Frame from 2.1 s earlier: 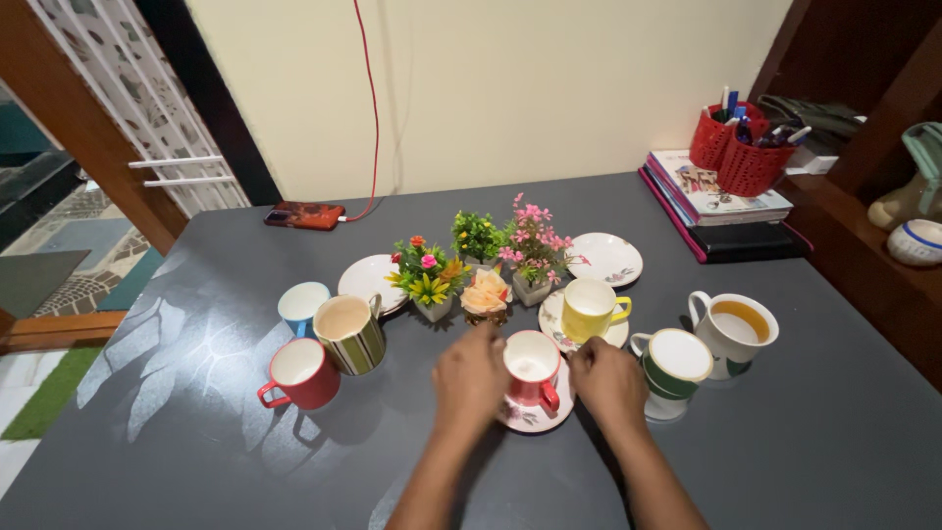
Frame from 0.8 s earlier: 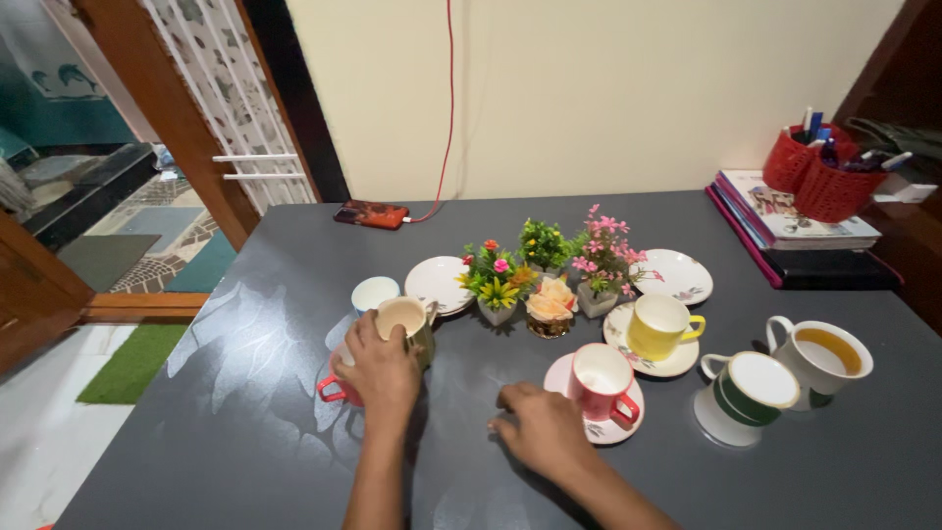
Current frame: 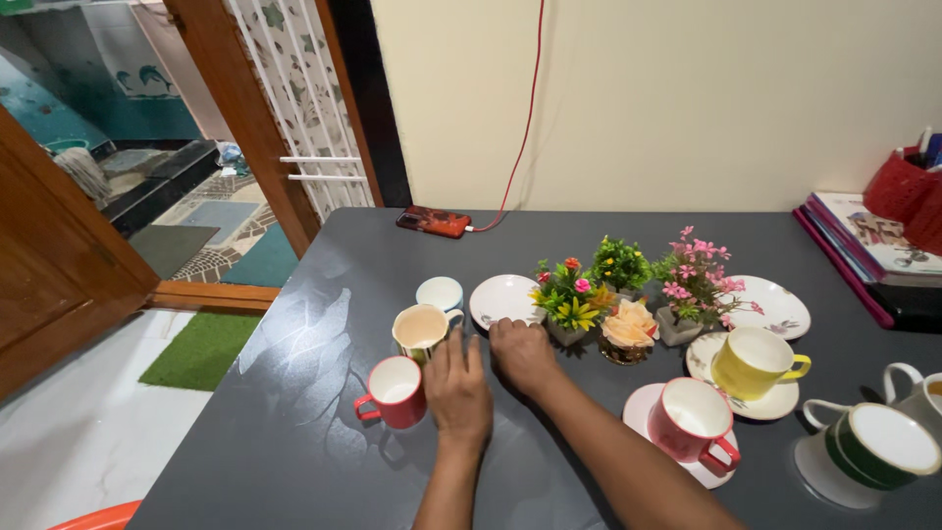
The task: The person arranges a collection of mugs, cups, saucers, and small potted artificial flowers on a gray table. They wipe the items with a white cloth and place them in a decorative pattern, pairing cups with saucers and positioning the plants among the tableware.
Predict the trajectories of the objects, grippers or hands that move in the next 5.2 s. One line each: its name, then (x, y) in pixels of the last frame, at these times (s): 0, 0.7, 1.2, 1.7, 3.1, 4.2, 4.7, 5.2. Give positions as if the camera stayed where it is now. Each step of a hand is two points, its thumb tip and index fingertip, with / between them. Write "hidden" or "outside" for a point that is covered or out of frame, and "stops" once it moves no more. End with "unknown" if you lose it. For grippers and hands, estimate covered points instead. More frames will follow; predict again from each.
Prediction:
red cup with white interior: (397, 393) (397, 393) (397, 393) (441, 392) (575, 384) (575, 387) (585, 389) (585, 389)
pink floral saucer: (508, 302) (564, 397) (585, 411) (573, 404) (580, 404) (570, 402) (578, 405) (578, 405)
green striped mug: (422, 336) (422, 336) (422, 336) (422, 336) (422, 336) (422, 336) (424, 341) (401, 360)
left hand: (474, 362)/(471, 334) (525, 389)/(517, 368) (468, 372)/(461, 358) (433, 418)/(422, 383) (526, 368)/(526, 361) (517, 380)/(511, 369) (443, 351)/(425, 344) (476, 332)/(468, 303)
right hand: (499, 343)/(501, 338) (547, 454)/(552, 450) (541, 463)/(541, 441) (546, 455)/(539, 429) (872, 428)/(885, 395) (570, 440)/(570, 408) (555, 467)/(548, 433) (552, 455)/(563, 410)

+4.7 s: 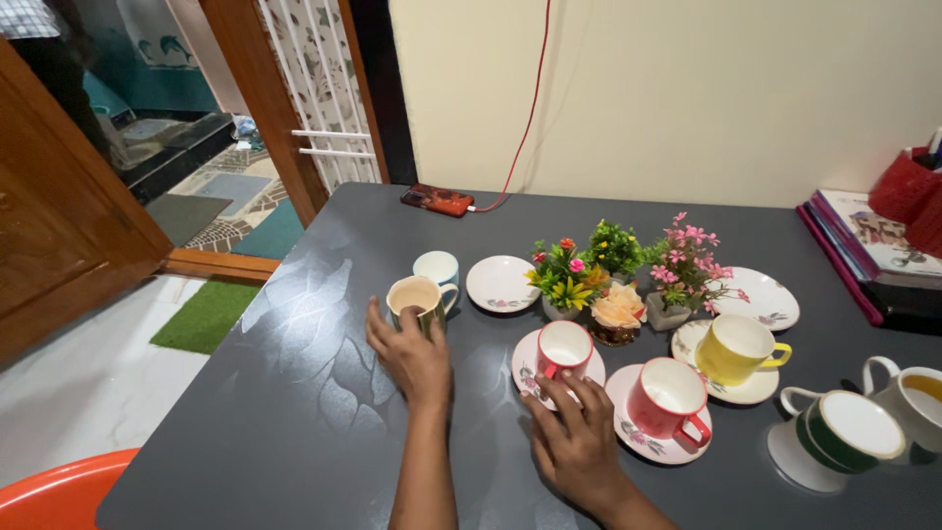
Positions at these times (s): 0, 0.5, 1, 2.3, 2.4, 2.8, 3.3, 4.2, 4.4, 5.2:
red cup with white interior: (667, 399) (667, 399) (667, 399) (667, 399) (667, 399) (667, 399) (667, 399) (635, 389) stops
pink floral saucer: (658, 415) (658, 415) (658, 415) (658, 415) (658, 415) (658, 415) (658, 415) (628, 407) (626, 407) (620, 411)
red cup with white interior: (564, 353) (564, 353) (564, 353) (564, 353) (564, 353) (564, 353) (564, 353) (525, 365) (520, 366) (518, 364)
pink floral saucer: (558, 370) (558, 370) (558, 370) (558, 370) (558, 370) (558, 370) (558, 370) (524, 380) (519, 381) (515, 379)
blue cup with white interior: (436, 274) (436, 274) (442, 267) (504, 274) (505, 275) (501, 272) (483, 283) stops
white floral saucer: (503, 284) (503, 284) (503, 284) (503, 284) (503, 284) (501, 289) (481, 299) stops
green striped mug: (417, 309) (390, 325) stops
left hand: (434, 318)/(417, 311) (466, 301)/(459, 274) (455, 270)/(455, 280) (476, 277)/(477, 245) (475, 288)/(463, 257) (475, 300)/(461, 295) (459, 319)/(453, 323) (483, 368)/(478, 360) (478, 368)/(471, 360) (642, 437)/(655, 420)
right hand: (534, 428)/(527, 394) (532, 417)/(544, 375) (533, 412)/(546, 366) (533, 408)/(549, 364) (532, 409)/(548, 365) (543, 413)/(547, 384) (567, 443)/(584, 444) (581, 434)/(575, 412) (581, 435)/(576, 417) (820, 357)/(828, 353)

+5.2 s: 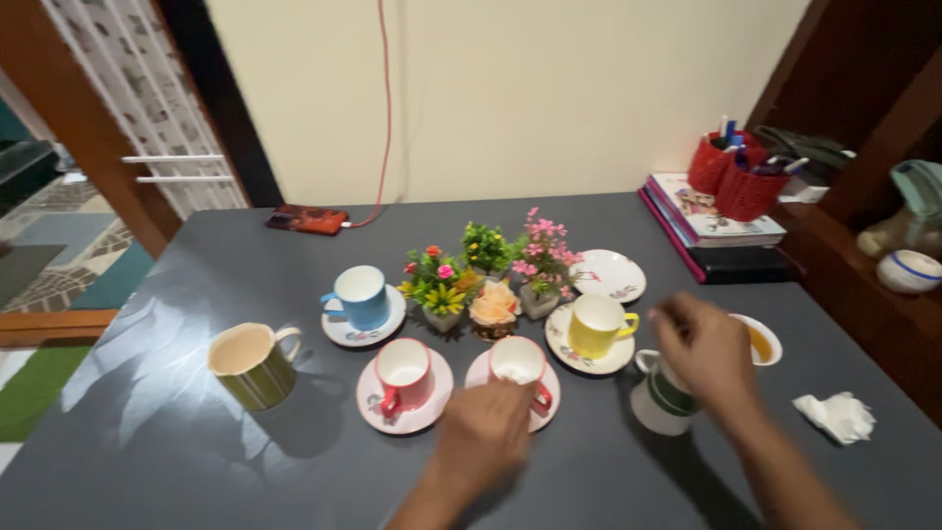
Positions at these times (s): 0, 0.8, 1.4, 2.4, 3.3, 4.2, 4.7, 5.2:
green striped mug: (252, 367) (252, 367) (252, 367) (252, 367) (262, 354) (381, 180) (428, 177) (432, 225)
white and green mug: (665, 395) (665, 395) (665, 395) (698, 388) (485, 358) (686, 322) (673, 238) (611, 219)
white floral saucer: (606, 277) (590, 262) (580, 255) stops
left hand: (520, 413)/(529, 396) (618, 399)/(612, 393) (616, 403)/(611, 391) (658, 394)/(669, 350) (305, 365)/(204, 357) (379, 182)/(340, 176) (447, 190)/(397, 149) (443, 242)/(410, 202)
right hand: (654, 314)/(661, 308) (612, 292)/(619, 287) (644, 264)/(638, 248) (672, 398)/(735, 356) (474, 376)/(513, 299) (695, 319)/(754, 297) (669, 229)/(730, 200) (601, 228)/(630, 185)

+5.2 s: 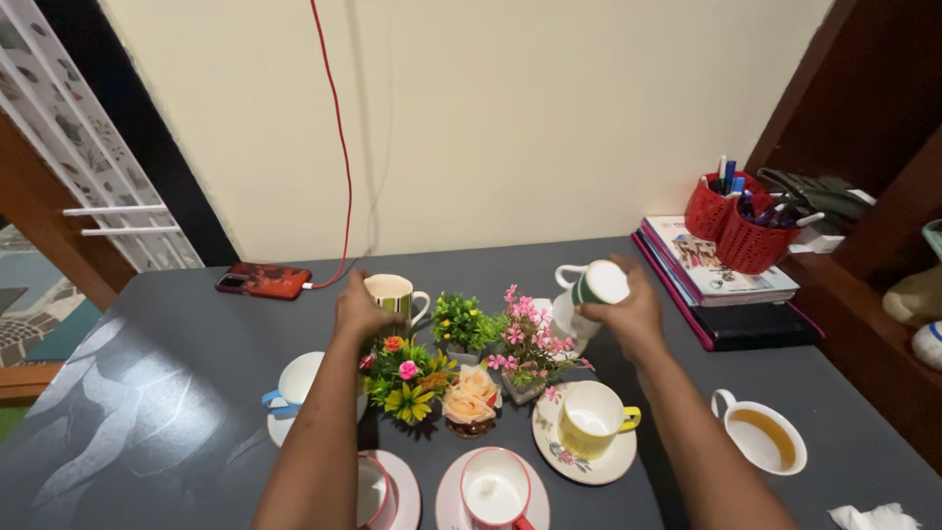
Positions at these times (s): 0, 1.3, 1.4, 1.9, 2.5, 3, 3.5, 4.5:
white and green mug: (590, 300) (584, 295) (590, 297) (579, 301) (562, 308) (566, 319) (566, 319) hidden
white and green mug: (757, 442) (757, 442) (757, 442) (757, 442) (757, 442) (757, 442) (759, 485) (412, 231)
left hand: (403, 321)/(364, 275) (606, 320)/(575, 230) (599, 310)/(576, 225) (578, 292)/(581, 258) (442, 309)/(440, 288) (382, 322)/(384, 305) (551, 447)/(562, 416) (247, 369)/(157, 333)
right hand: (579, 311)/(610, 259) (603, 316)/(619, 273) (608, 310)/(622, 272) (603, 288)/(601, 282) (586, 294)/(579, 289) (710, 365)/(689, 340) (730, 485)/(789, 422) (413, 254)/(439, 173)

